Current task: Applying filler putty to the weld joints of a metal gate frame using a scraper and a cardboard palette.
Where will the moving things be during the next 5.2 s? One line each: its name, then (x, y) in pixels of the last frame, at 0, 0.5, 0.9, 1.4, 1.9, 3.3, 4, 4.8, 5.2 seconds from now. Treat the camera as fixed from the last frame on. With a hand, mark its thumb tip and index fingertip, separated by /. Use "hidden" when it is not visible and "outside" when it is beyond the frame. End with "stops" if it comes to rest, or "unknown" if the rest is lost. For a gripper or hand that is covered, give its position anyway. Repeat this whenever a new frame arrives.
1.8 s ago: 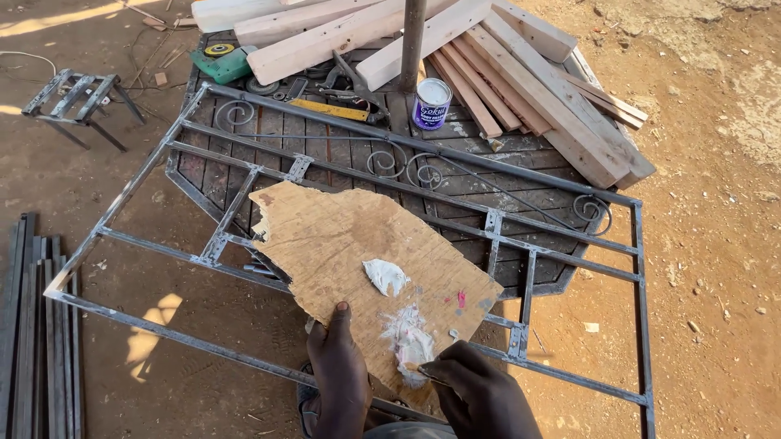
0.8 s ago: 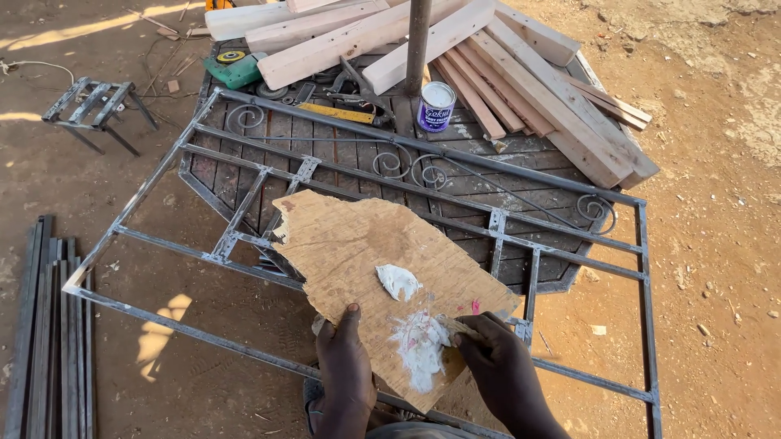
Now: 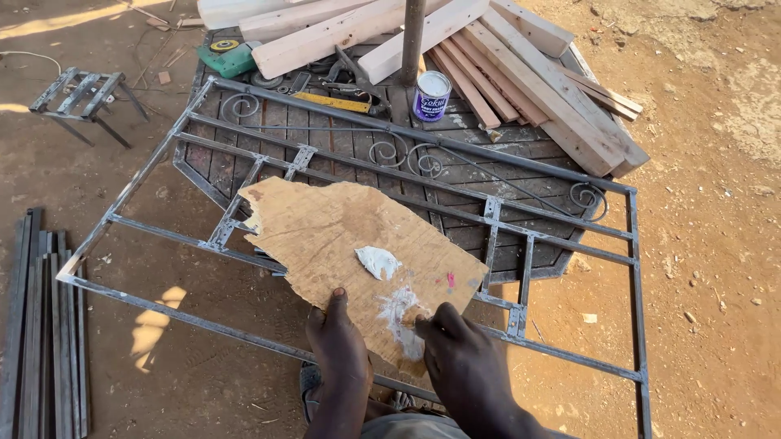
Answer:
broken plywood palette board: (364, 256) (349, 258) (361, 253) (356, 269) (345, 268) (346, 273) (347, 271) (361, 266) (346, 258)
small flat wooden scraper: (414, 317) (420, 366) (436, 335) (437, 332) (378, 392) (417, 357) (425, 338) (404, 322) (417, 331)
left hand: (340, 292)/(321, 301) (320, 290)/(322, 287) (328, 288)/(342, 298) (328, 299)/(325, 331) (322, 301)/(321, 331) (317, 301)/(326, 313) (322, 305)/(314, 341) (336, 299)/(331, 333) (326, 291)/(320, 323)
right hand: (430, 341)/(423, 331) (436, 368)/(428, 367) (435, 345)/(428, 333) (436, 347)/(432, 338) (401, 386)/(389, 381) (418, 362)/(411, 355) (421, 347)/(415, 340) (427, 342)/(409, 322) (431, 339)/(415, 331)

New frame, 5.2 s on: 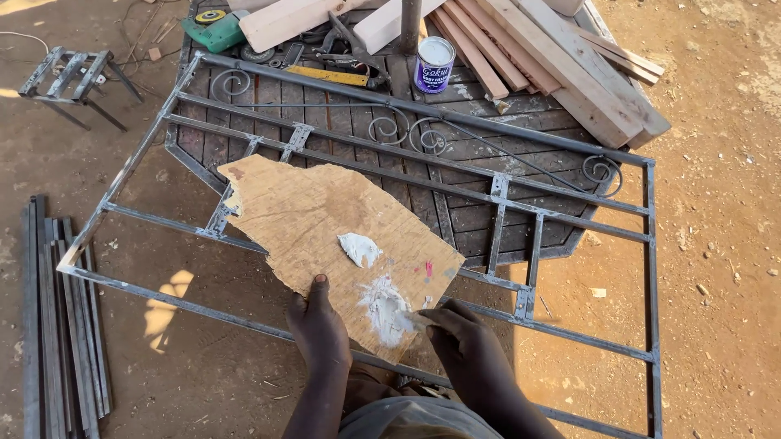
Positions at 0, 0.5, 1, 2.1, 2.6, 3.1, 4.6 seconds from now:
broken plywood palette board: (342, 244) (365, 241) (369, 236) (374, 250) (368, 253) (359, 246) (367, 194)
small flat wooden scraper: (417, 320) (434, 302) (420, 324) (411, 286) (395, 341) (416, 382) (446, 289)
left hand: (322, 279)/(316, 312) (337, 275)/(334, 310) (344, 270)/(334, 305) (345, 273)/(330, 281) (335, 275)/(337, 284) (326, 268)/(326, 276) (341, 248)/(336, 237)
right hand: (432, 327)/(416, 319) (435, 311)/(430, 299) (429, 332)/(425, 326) (437, 306)/(424, 296) (419, 365)/(408, 362) (437, 374)/(417, 370) (442, 298)/(442, 296)

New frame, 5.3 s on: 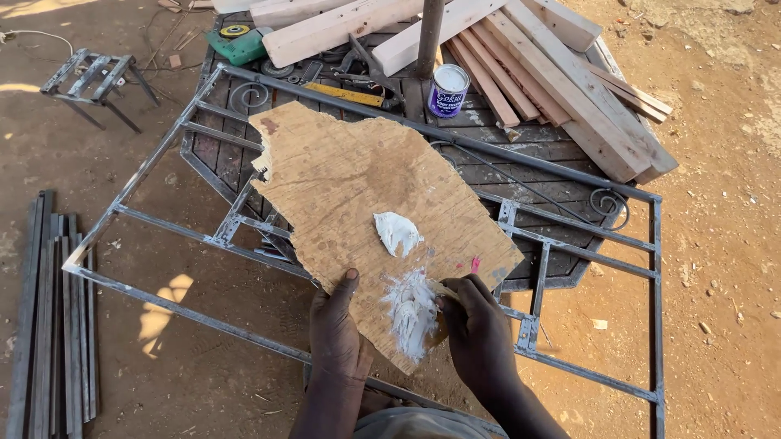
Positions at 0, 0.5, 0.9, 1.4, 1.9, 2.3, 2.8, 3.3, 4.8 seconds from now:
broken plywood palette board: (381, 219) (352, 233) (356, 242) (361, 246) (364, 238) (362, 239) (315, 253) (343, 254) (359, 217)
small flat wooden scraper: (439, 290) (428, 296) (424, 337) (425, 331) (430, 316) (391, 339) (400, 299) (414, 280) (413, 253)
left hand: (350, 272)/(348, 264) (338, 281)/(328, 270) (342, 286)/(329, 270) (346, 289)/(335, 277) (346, 283)/(335, 270) (338, 278)/(331, 267) (288, 290)/(288, 298) (310, 291)/(309, 291) (329, 266)/(331, 260)
right hand: (444, 301)/(440, 293) (433, 308)/(433, 302) (425, 337)/(421, 336) (424, 337)/(420, 339) (428, 325)/(421, 322) (401, 335)/(397, 334) (398, 308)/(397, 307) (424, 289)/(417, 274) (422, 261)/(421, 250)

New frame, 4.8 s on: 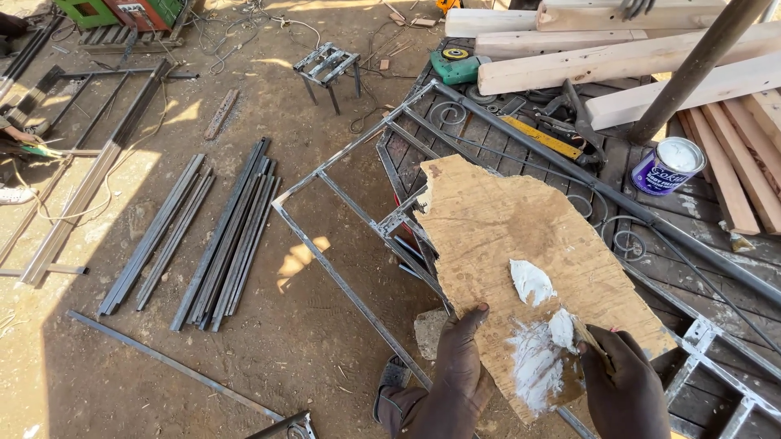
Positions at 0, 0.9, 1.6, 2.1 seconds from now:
broken plywood palette board: (532, 271) (532, 273) (496, 294) (540, 290)
small flat wooden scraper: (576, 332) (573, 335) (518, 368) (550, 353)
left hand: (485, 304)/(483, 297) (487, 305)/(487, 302) (470, 319)/(486, 331) (515, 300)/(501, 305)
right hand: (586, 346)/(585, 332) (584, 349)/(580, 335) (528, 376)/(523, 369) (515, 392)/(560, 362)

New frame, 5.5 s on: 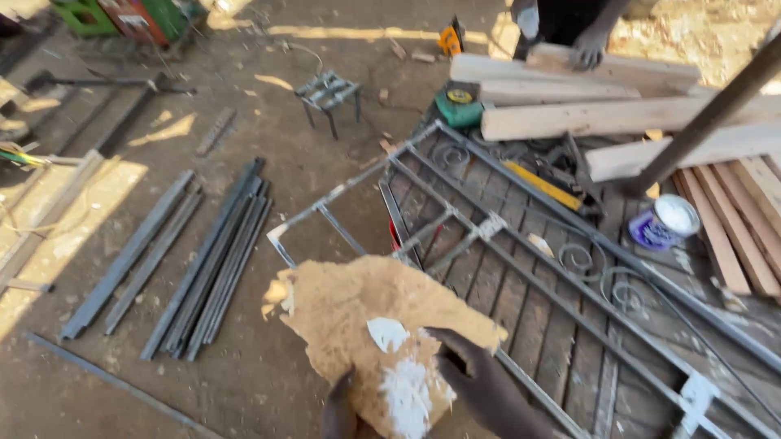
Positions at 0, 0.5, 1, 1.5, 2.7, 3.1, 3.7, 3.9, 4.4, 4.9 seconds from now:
broken plywood palette board: (381, 332) (434, 315) hidden hidden (453, 266) stops
left hand: (354, 359)/(383, 350) (437, 350)/(443, 348) unknown
right hand: (438, 358)/(422, 335) outside/(498, 416) outside outside outside/(692, 428) (658, 435)/(697, 428) outside (649, 431)/(693, 433) (647, 422)/(672, 411) (655, 435)/(706, 434)

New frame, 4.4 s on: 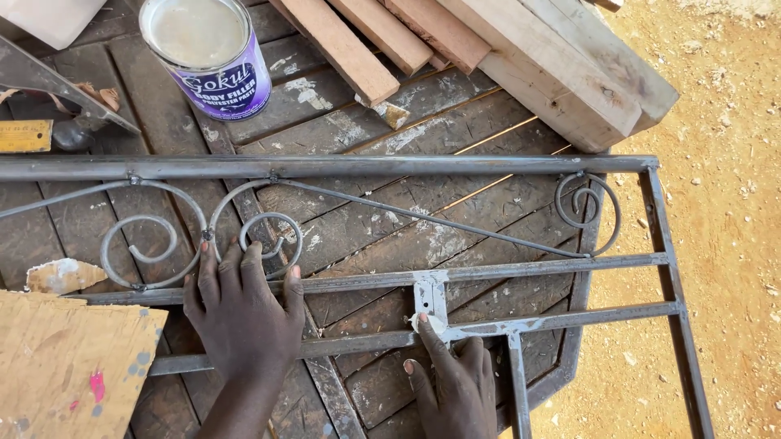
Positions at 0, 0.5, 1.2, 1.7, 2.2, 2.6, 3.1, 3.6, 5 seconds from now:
right hand: (408, 368)/(422, 319) (422, 384)/(460, 332) (427, 340)/(447, 292) (402, 319)/(415, 283) (419, 332)/(459, 283) (407, 324)/(426, 270) (454, 402)/(481, 347) (483, 420)/(512, 373) unknown

